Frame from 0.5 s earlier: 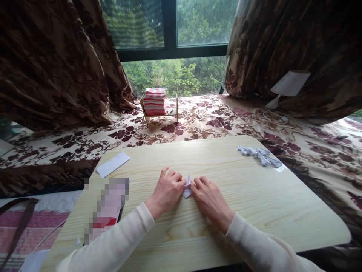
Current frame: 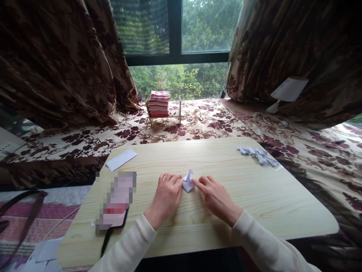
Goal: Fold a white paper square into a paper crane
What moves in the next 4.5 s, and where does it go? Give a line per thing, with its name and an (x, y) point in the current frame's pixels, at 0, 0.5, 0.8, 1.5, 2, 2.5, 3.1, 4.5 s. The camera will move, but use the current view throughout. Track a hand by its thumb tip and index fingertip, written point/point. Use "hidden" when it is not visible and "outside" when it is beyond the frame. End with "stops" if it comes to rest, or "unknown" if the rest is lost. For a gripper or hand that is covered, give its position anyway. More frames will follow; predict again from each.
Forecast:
left hand: (181, 185)/(188, 181) (190, 195)/(194, 185) (195, 196)/(195, 184) (196, 197)/(193, 181) stops
right hand: (205, 188)/(192, 181) (201, 190)/(192, 185) (205, 189)/(192, 185) (201, 182)/(190, 180) (202, 182)/(192, 182) (193, 182)/(188, 182) (195, 183)/(187, 180) (190, 181)/(189, 182)

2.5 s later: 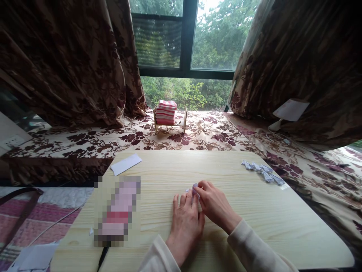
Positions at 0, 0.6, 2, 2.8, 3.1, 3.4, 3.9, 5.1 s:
right hand: (199, 194)/(194, 193) (201, 195)/(192, 190) (196, 192)/(194, 193) (198, 190)/(194, 190) (197, 190)/(194, 190) (199, 190)/(194, 190) (199, 191)/(194, 192) (198, 186)/(195, 185)

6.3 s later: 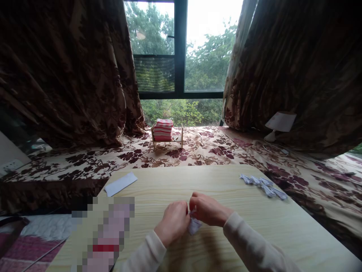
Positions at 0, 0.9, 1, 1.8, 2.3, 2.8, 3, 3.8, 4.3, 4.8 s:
small white folded origami paper: (194, 223) (195, 207) (194, 207) (195, 211) (195, 212) (195, 212) (196, 213) (194, 205) (191, 197) (193, 199)
left hand: (187, 213)/(189, 216) (195, 209)/(203, 211) (194, 208)/(203, 210) (191, 209)/(202, 210) (192, 209)/(204, 212) (194, 209)/(201, 218) (197, 207)/(201, 219) (193, 200)/(198, 211) (189, 196)/(194, 197) (194, 199)/(198, 199)
right hand: (194, 214)/(192, 211) (198, 200)/(196, 200) (197, 201)/(194, 202) (197, 203)/(196, 207) (196, 203)/(197, 208) (196, 204)/(197, 209) (195, 205)/(196, 210) (195, 202)/(195, 202) (198, 197)/(197, 197) (199, 196)/(196, 199)

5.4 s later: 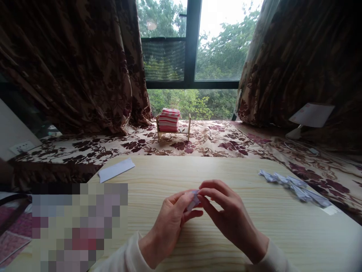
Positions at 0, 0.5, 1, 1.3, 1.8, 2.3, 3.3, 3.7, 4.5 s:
small white folded origami paper: (193, 199) (193, 198) (192, 194) (194, 191) (196, 192) (194, 195) (196, 200) stops
left hand: (194, 192)/(203, 194) (190, 188)/(198, 190) (195, 190)/(202, 189) (193, 192)/(195, 184) (189, 192)/(193, 192) (187, 194)/(192, 197) (190, 196)/(191, 188) (191, 196)/(199, 197) (192, 196)/(199, 195)
right hand: (201, 197)/(196, 197) (204, 193)/(199, 186) (200, 192)/(200, 196) (202, 190)/(203, 194) (202, 190)/(202, 194) (200, 192)/(201, 196) stops

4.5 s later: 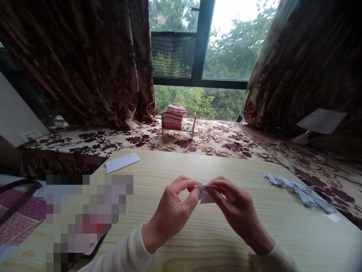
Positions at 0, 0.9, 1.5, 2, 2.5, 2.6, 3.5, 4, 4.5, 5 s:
left hand: (199, 191)/(206, 191) (199, 189)/(196, 190) (197, 188)/(197, 190) (198, 190)/(197, 194) (200, 189)/(202, 190) (200, 189)/(203, 192) (197, 182)/(205, 188) (202, 189)/(208, 196) (202, 193)/(206, 202) (199, 190)/(203, 200)
right hand: (209, 190)/(207, 192) (210, 186)/(208, 188) (208, 188)/(206, 190) (207, 190)/(203, 191) (206, 191)/(203, 194) (206, 192)/(203, 193) (207, 186)/(204, 189) (207, 185)/(203, 186) (206, 185)/(203, 192) (204, 189)/(202, 195)

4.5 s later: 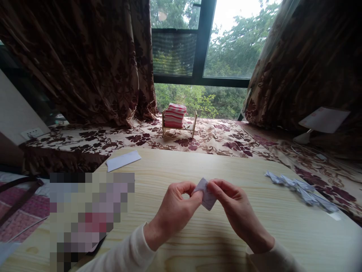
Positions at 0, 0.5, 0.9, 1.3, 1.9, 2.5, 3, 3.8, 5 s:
small white folded origami paper: (205, 194) (205, 198) (207, 202) (204, 199) (208, 191) (202, 199) (203, 198) (205, 200) (200, 190)
left hand: (204, 191)/(208, 201) (200, 189)/(204, 199) (201, 193)/(204, 202) (202, 186)/(202, 200) (208, 192)/(212, 201) (201, 191)/(200, 202) (204, 191)/(205, 204) (207, 193)/(205, 208) (201, 181)/(200, 197)
right hand: (208, 184)/(205, 191) (206, 187)/(203, 193) (206, 190)/(206, 199) (208, 189)/(206, 196) (212, 183)/(213, 193) (205, 189)/(204, 197) (206, 187)/(207, 201) (215, 180)/(215, 199) (204, 188)/(208, 206)

